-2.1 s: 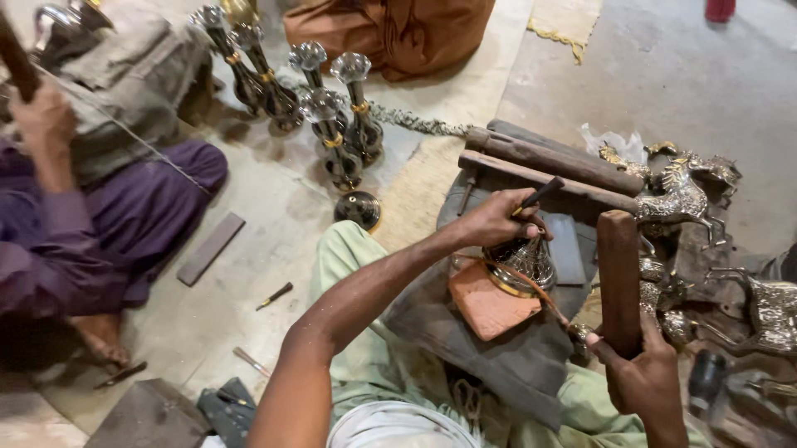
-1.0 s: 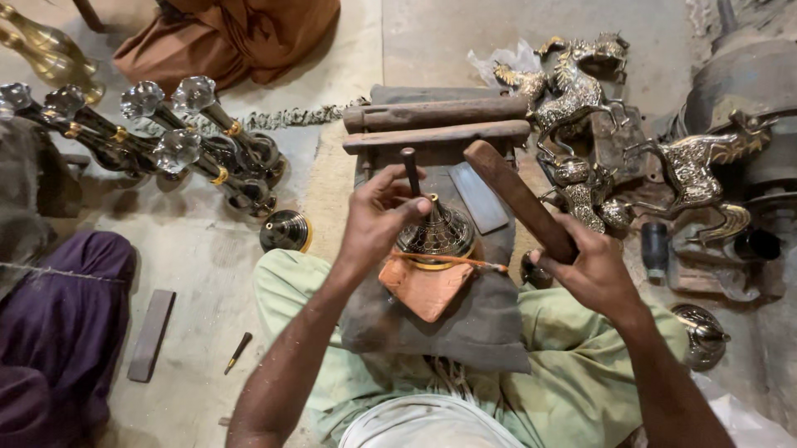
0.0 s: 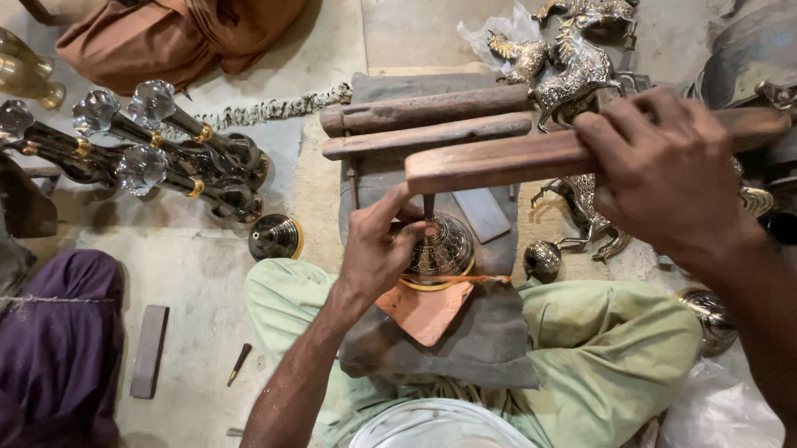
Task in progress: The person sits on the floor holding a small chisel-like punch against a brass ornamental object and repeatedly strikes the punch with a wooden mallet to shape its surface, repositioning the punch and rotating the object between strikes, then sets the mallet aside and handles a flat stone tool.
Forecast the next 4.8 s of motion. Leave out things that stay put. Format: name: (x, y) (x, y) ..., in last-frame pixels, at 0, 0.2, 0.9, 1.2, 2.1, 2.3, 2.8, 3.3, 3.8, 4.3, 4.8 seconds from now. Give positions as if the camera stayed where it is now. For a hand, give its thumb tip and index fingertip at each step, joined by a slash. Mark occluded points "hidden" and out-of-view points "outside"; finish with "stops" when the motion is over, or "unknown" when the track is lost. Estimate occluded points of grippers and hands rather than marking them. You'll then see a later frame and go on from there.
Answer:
wooden mallet stick: (592, 147) (586, 147) (610, 164) (683, 69) (568, 109) (571, 101) (590, 131) (574, 125) (584, 128) (555, 172) (509, 241)
dark steel punch: (428, 207) (431, 201) (438, 212) (441, 213) (406, 195) (407, 199) (417, 203) (421, 208) (425, 201) (383, 181) (411, 168)
orange cord: (455, 279) (455, 279) (455, 279) (455, 279) (455, 279) (455, 279) (455, 279) (455, 279) (455, 279) (455, 279) (437, 280)
left hand: (412, 225)/(425, 180) (419, 224)/(427, 181) (413, 228)/(441, 189) (410, 229)/(443, 193) (427, 223)/(403, 176) (429, 225)/(404, 176) (428, 228)/(422, 184) (423, 224)/(425, 194) (434, 229)/(428, 184) (410, 207)/(402, 182) (438, 204)/(418, 190)
right hand: (599, 159)/(594, 108) (606, 170)/(598, 123) (620, 170)/(627, 127) (614, 157)/(634, 108) (592, 133)/(580, 81) (593, 119)/(564, 80) (607, 150)/(582, 102) (602, 130)/(581, 85) (617, 143)/(595, 89) (580, 212)/(576, 161) (485, 280)/(493, 254)

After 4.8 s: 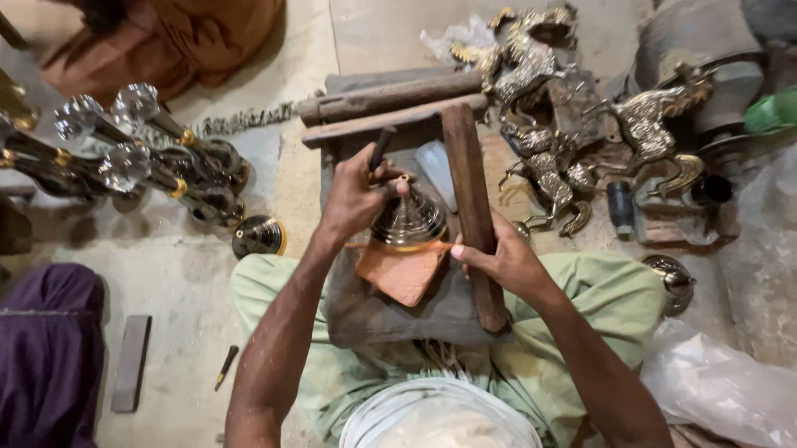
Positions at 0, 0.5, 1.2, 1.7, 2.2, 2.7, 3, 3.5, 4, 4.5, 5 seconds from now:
wooden mallet stick: (473, 214) (398, 205) (488, 184) (499, 148) (524, 127) (514, 130) (483, 97) (519, 103) (578, 53) (543, 69) (544, 136)
dark steel punch: (379, 152) (380, 138) (383, 178) (420, 185) (423, 185) (391, 197) (392, 198) (408, 191) (420, 191) stops
engraved conical brass ornament: (408, 217) (429, 209) (421, 226) stops
orange cord: (408, 248) (414, 243) (423, 236) stops
left hand: (407, 184)/(387, 172) (404, 183)/(390, 178) (400, 206)/(394, 183) (409, 204)/(416, 163) (394, 212)/(417, 164) (409, 211)/(384, 177) (405, 212)/(381, 180) (411, 210)/(399, 169) (399, 215)/(415, 172) (404, 207)/(405, 162) (405, 209)/(415, 167)
right hand: (455, 252)/(461, 229) (411, 280)/(400, 218) (496, 229)/(507, 189) (537, 179)/(526, 133) (553, 152)/(549, 113) (561, 139)/(544, 99) (524, 115)/(508, 71) (562, 120)/(552, 82) (562, 123)/(583, 82) (569, 120)/(575, 80) (581, 154)/(566, 107)

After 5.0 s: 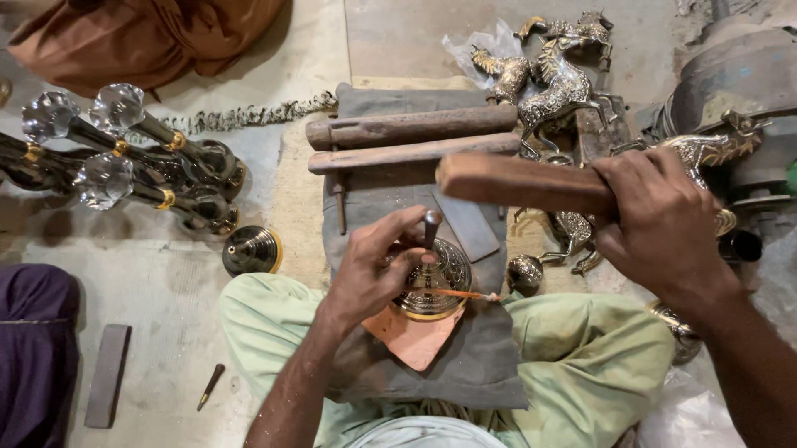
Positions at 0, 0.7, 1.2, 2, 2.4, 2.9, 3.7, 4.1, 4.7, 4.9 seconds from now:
wooden mallet stick: (573, 189) (576, 199) (592, 134) (568, 295) (551, 354) (594, 358) (648, 366) (564, 433) stops
dark steel punch: (431, 231) (418, 227) (441, 234) (336, 235) (291, 235) hidden hidden hidden hidden hidden
left hand: (413, 251)/(428, 209) (429, 251)/(420, 205) (417, 257)/(437, 210) (341, 240)/(259, 179) (316, 229)/(299, 202) (375, 249)/(395, 256) (340, 194)/(384, 197) (367, 235)/(371, 195) (358, 260)/(343, 223) (340, 265)/(332, 241)
right hand: (612, 214)/(603, 164) (613, 218)/(596, 166) (591, 198)/(611, 158) (547, 318)/(559, 283) (548, 361)/(558, 320) (613, 389)/(625, 366) (662, 397)/(699, 386) outside (562, 285)/(576, 285) (551, 265)/(563, 266)

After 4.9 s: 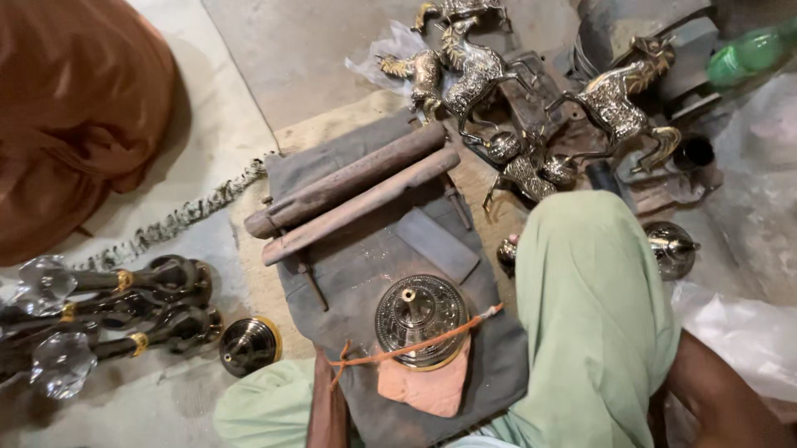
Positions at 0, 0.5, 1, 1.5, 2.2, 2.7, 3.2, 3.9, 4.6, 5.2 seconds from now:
dark steel punch: hidden hidden hidden hidden (294, 351) (319, 375) (301, 376) hidden hidden hidden
engraved conical brass ornament: (421, 321) (421, 321) (421, 321) (421, 321) (421, 321) (421, 321) (421, 321) (421, 321) (421, 321) (562, 210)
orange cord: (417, 345) (417, 345) (417, 345) (417, 345) (417, 345) (417, 345) (407, 318) (430, 298) (438, 290) (438, 290)
gray cloth-covered work bench: (389, 286) (389, 286) (397, 292) (403, 298) (393, 300) (401, 290) stops
engraved brass horse figurine: (523, 174) (553, 186) (499, 146) (484, 136) stops
small engraved brass ball: (509, 254) (525, 225) (540, 197) (555, 170) stops
left hand: (336, 321)/(320, 296) (311, 319)/(327, 300) (305, 290)/(336, 275) (316, 301)/(333, 286) (312, 327)/(318, 328) (333, 356)/(354, 343) (317, 353)/(320, 367) (226, 341)/(201, 344) (215, 341)/(200, 342) (248, 335)/(221, 343)
right hand: (532, 238)/(544, 232) (556, 294)/(568, 279) (471, 129)/(423, 107) (516, 206)/(506, 198) (566, 322)/(553, 326) (559, 288)/(564, 272) (462, 286)/(452, 258) (508, 174)/(466, 193) (526, 257)/(512, 226) (605, 255)/(603, 232)

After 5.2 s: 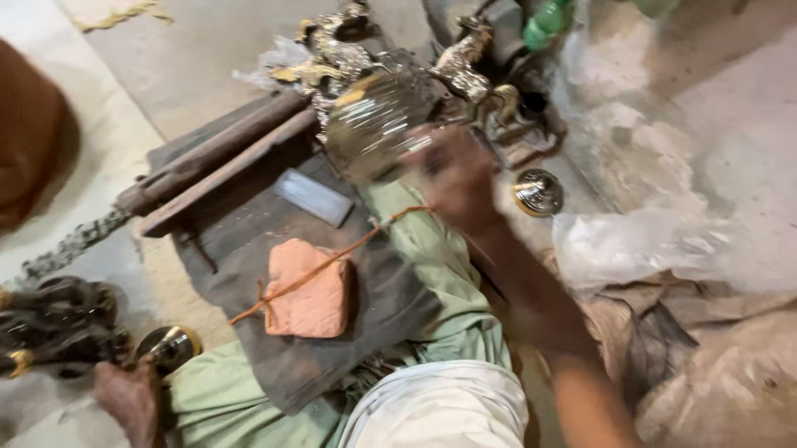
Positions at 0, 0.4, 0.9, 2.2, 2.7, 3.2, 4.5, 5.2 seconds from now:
wooden mallet stick: (509, 302) (509, 302) (509, 302) (509, 302) (509, 302) (509, 302) (509, 302) (497, 258)
dark steel punch: hidden hidden (17, 297) hidden (217, 292) hidden (148, 294) (269, 278)
engraved conical brass ornament: (377, 128) (538, 184) (533, 193) stops
ringed conical brass ornament: (168, 350) (157, 345) (146, 285) (270, 261) stops
orange cord: (336, 258) (336, 258) (326, 254) (329, 264) (283, 271) (303, 265) (296, 267) (296, 267)
left hand: (150, 335)/(120, 348) (131, 328)/(108, 354) (94, 277)/(62, 282) (269, 311)/(249, 306) (214, 317)/(206, 306) (283, 299)/(262, 281) (169, 299)/(164, 282) (277, 308)/(262, 276)
right hand: (430, 166)/(414, 141) (543, 137)/(552, 131) (346, 262)/(332, 227) (384, 240)/(382, 229) (336, 244)/(333, 235) (361, 238)/(354, 228) (459, 235)/(468, 231) (479, 237)/(486, 242)

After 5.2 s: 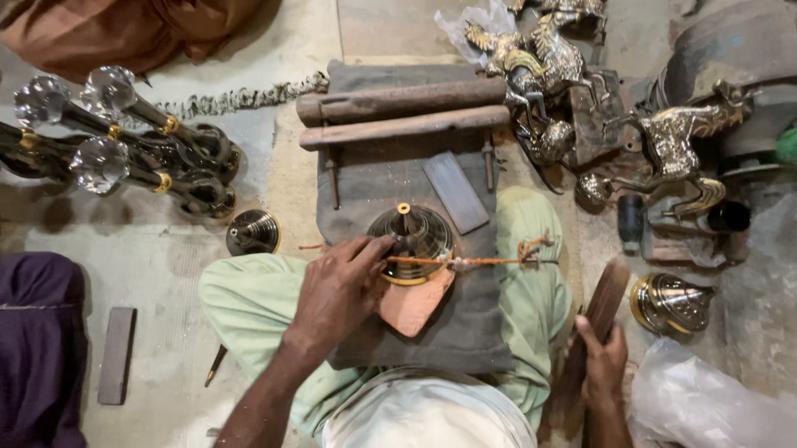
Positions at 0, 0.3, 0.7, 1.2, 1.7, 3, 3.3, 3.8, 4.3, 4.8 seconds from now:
wooden mallet stick: (592, 342) (604, 304) (553, 259) (498, 194) (464, 175) (549, 191) (503, 184) (498, 143) (495, 137) (532, 160)
dark steel punch: (392, 244) (379, 237) (362, 229) (390, 232) (387, 246) (457, 232) (406, 229) (388, 243) (379, 233) (400, 229)
left hand: (383, 274)/(389, 240) (379, 277)/(384, 247) (386, 253)/(377, 229) (406, 246)/(385, 216) (401, 245)/(396, 219) (435, 271)/(460, 221) (406, 247)/(417, 213) (408, 253)/(387, 240) (401, 246)/(380, 229) (392, 245)/(395, 204)
right hand: (584, 308)/(585, 315) (564, 306)/(597, 286) (528, 306)/(542, 298) (526, 233)/(534, 193) (518, 176)/(498, 149) (544, 213)/(557, 187) (549, 197)/(542, 156) (533, 148)/(514, 115) (551, 145)/(528, 100) (567, 181)/(551, 128)

